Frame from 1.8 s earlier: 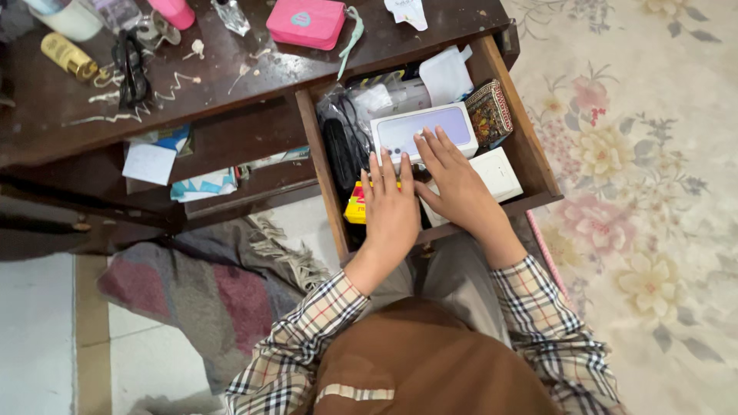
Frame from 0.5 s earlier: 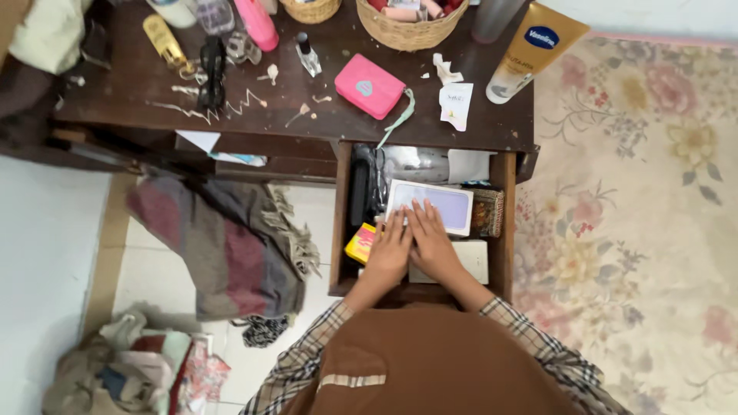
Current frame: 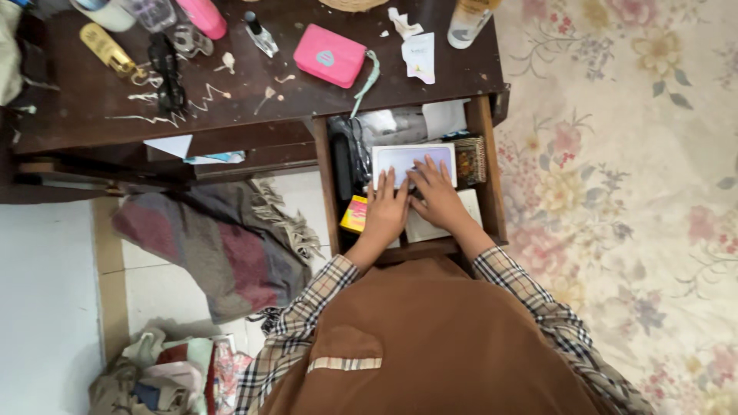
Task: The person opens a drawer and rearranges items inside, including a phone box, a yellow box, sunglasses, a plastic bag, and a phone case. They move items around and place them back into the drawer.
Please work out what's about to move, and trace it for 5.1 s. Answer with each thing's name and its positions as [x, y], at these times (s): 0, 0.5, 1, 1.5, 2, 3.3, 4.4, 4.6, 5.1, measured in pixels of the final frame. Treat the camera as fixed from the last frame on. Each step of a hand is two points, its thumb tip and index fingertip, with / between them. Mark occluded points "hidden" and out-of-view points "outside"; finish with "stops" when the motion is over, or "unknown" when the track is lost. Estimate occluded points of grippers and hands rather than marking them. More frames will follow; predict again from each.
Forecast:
purple iPhone box: [414, 166] [411, 175] [420, 179] [408, 167] [379, 177] [395, 186] [387, 160] [384, 164] [458, 148]
white phone box with blue sphere picture: [444, 216] [444, 216] [444, 216] [444, 216] [444, 216] [441, 229] [407, 187] [402, 189] [470, 201]
left hand: [409, 201]/[405, 177] [398, 190]/[377, 165] [409, 198]/[391, 169] [402, 188]/[371, 167] [362, 178]/[350, 166] [374, 186]/[367, 174] [376, 188]/[368, 174] [373, 192]/[366, 177] [434, 198]/[430, 168]
right hand: [412, 200]/[409, 173] [406, 192]/[411, 160] [407, 187]/[416, 161] [402, 165]/[416, 143] [408, 199]/[405, 184] [435, 229]/[451, 212] [425, 177]/[422, 186] [420, 180]/[424, 178] [487, 195]/[485, 176]

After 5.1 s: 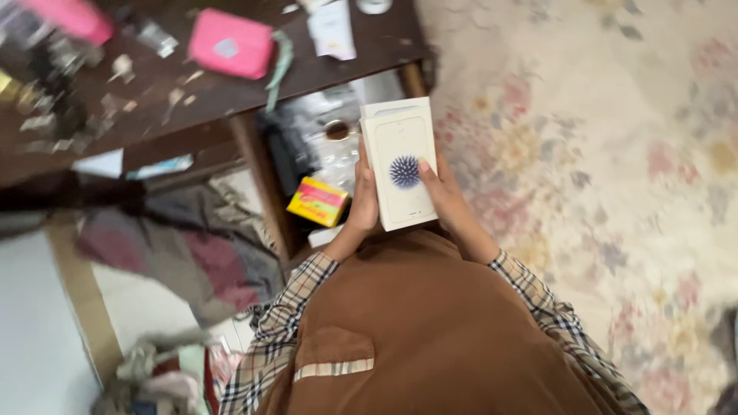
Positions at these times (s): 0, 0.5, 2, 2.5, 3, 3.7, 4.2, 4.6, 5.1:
white phone box with blue sphere picture: [404, 169] [561, 196] [520, 177] stops
small yellow and red box: [318, 202] [318, 202] [343, 194] [339, 183] [308, 155] [305, 163] [273, 170] stops
thick black-framed sunglasses: hidden hidden hidden hidden [345, 207] [360, 193] [346, 147] [341, 160] [345, 162]
dark round sunglasses: hidden hidden hidden hidden hidden [370, 177] [362, 153] [360, 157] [385, 144]
left hand: [367, 172]/[362, 138] [557, 178]/[556, 168] [357, 204]/[319, 175] [342, 174]/[334, 171] [323, 158]/[309, 150] [315, 162]/[289, 148] [357, 154]/[335, 141] [354, 156]/[345, 143] [346, 159]/[355, 150]
right hand: [421, 160]/[420, 138] [583, 206]/[592, 190] [363, 213]/[355, 182] [372, 183]/[368, 153] [353, 219]/[350, 196] [393, 187]/[389, 181] [363, 181]/[368, 160] [369, 170]/[372, 164] [383, 156]/[376, 154]

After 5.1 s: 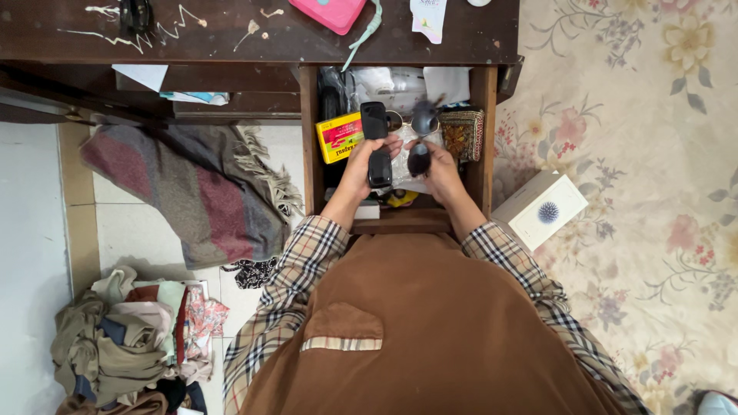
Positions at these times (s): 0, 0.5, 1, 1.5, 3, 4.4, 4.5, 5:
thick black-framed sunglasses: [376, 144] [381, 142] [334, 120] [352, 126] hidden hidden hidden hidden
dark round sunglasses: [422, 138] [399, 141] [357, 129] [372, 135] [387, 135] hidden hidden hidden
clear plastic sleeve: [389, 86] [389, 86] [389, 86] [389, 86] [389, 83] [409, 133] [408, 140] [405, 153]
left hand: [379, 141]/[389, 135] [382, 140]/[392, 136] [359, 120]/[353, 111] [375, 130]/[366, 124] [393, 138]/[373, 118] [417, 164]/[409, 135] [417, 162]/[403, 130] [412, 170]/[400, 133]
right hand: [416, 150]/[409, 145] [399, 160]/[399, 160] [412, 138]/[407, 110] [401, 193]/[392, 154] [414, 91]/[419, 85] [413, 153]/[423, 159] [409, 158]/[423, 162] [405, 155]/[423, 160]

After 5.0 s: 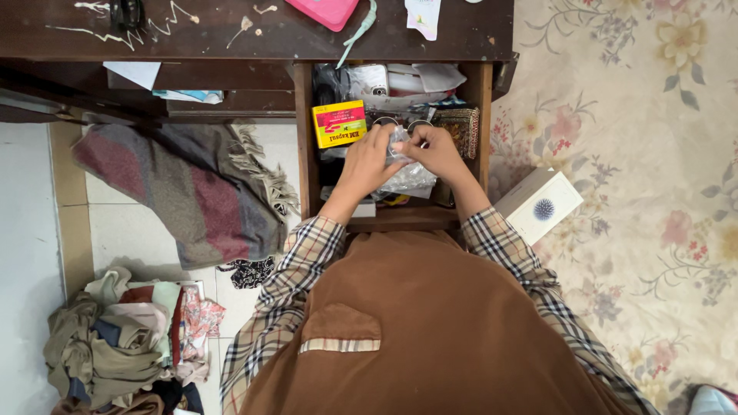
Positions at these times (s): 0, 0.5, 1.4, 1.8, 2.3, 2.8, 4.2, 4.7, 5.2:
gold-rimmed round sunglasses: [404, 124] [404, 124] [404, 124] [404, 124] [403, 129] [415, 128] [423, 145] [408, 146] [395, 145]
clear plastic sleeve: [397, 145] [394, 142] [389, 155] [353, 134] [367, 143] [363, 137] [378, 149] [392, 152] [387, 148]
left hand: [403, 163]/[391, 126] [400, 156]/[386, 126] [402, 166]/[389, 139] [378, 137]/[352, 121] [391, 151]/[366, 125] [388, 145]/[361, 122] [387, 156]/[379, 129] [399, 165]/[387, 136] [395, 156]/[381, 126]
right hand: [397, 148]/[414, 153] [402, 143]/[402, 133] [394, 158]/[388, 149] [394, 148]/[406, 153] [384, 135]/[391, 137] [422, 125]/[421, 123] [453, 132]/[453, 132] [417, 129]/[429, 132] [400, 142]/[410, 130]

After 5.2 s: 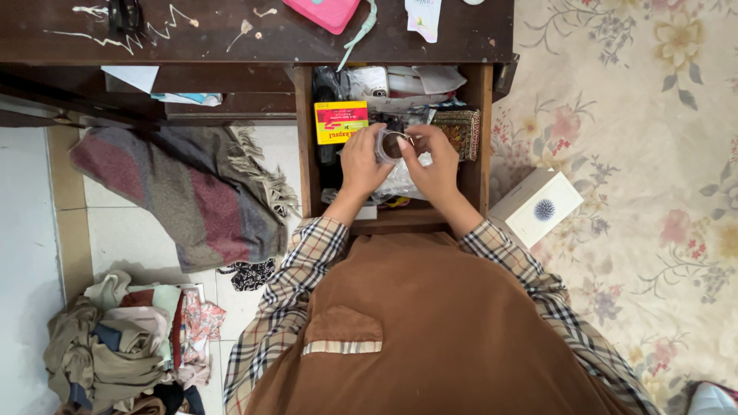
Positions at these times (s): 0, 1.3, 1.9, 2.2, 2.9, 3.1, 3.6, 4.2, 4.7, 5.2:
gold-rimmed round sunglasses: [400, 145] [394, 166] [394, 183] [395, 185] [397, 187] [396, 188] [396, 189] [384, 179] [374, 159] [388, 177]
clear plastic sleeve: [389, 148] [396, 154] [395, 171] [395, 173] [396, 174] [396, 175] [395, 175] [383, 170] [367, 152] [384, 177]
frosted patterned bag with pink zipper: [407, 104] [407, 104] [407, 104] [407, 104] [407, 104] [407, 104] [407, 104] [407, 104] [384, 95] [402, 103]
left hand: [396, 155]/[382, 126] [399, 148]/[396, 130] [392, 141]/[393, 141] [392, 144]/[391, 149] [395, 148]/[392, 151] [393, 144]/[388, 153] [385, 142]/[388, 149] [369, 133]/[367, 134] [335, 127]/[336, 125] [387, 144]/[376, 123]
right hand: [401, 141]/[411, 129] [416, 139]/[415, 133] [409, 142]/[410, 140] [407, 145]/[406, 143] [404, 152]/[405, 149] [402, 153]/[403, 150] [409, 146]/[403, 149] [404, 133]/[397, 113] [416, 106]/[423, 105] [436, 126]/[439, 144]

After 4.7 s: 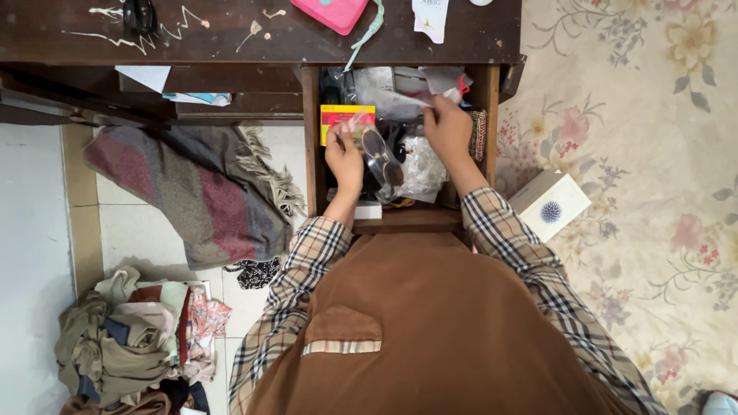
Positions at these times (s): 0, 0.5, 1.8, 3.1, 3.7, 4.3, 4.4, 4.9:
thick black-framed sunglasses: hidden hidden hidden [420, 164] [410, 147] [390, 134] [388, 135] [381, 126]
gold-rimmed round sunglasses: [383, 159] [395, 177] hidden hidden hidden hidden hidden hidden
clear plastic sleeve: [376, 152] [393, 177] hidden hidden hidden hidden hidden hidden
frosted patterned bag with pink zipper: [394, 96] [410, 104] [371, 111] [379, 115] [389, 110] [370, 117] [370, 120] [366, 115]
left hand: [345, 127]/[346, 125] [396, 144]/[386, 124] [405, 179]/[406, 145] [381, 155]/[389, 142] [385, 155]/[399, 131] [372, 162]/[385, 123] [369, 156]/[379, 119] [353, 152]/[359, 116]
right hand: [426, 107]/[432, 106] [445, 128]/[448, 145] [411, 155]/[422, 138] [428, 173]/[430, 169] [421, 164]/[416, 145] [410, 142]/[402, 128] [408, 140]/[407, 134] [384, 150]/[387, 130]

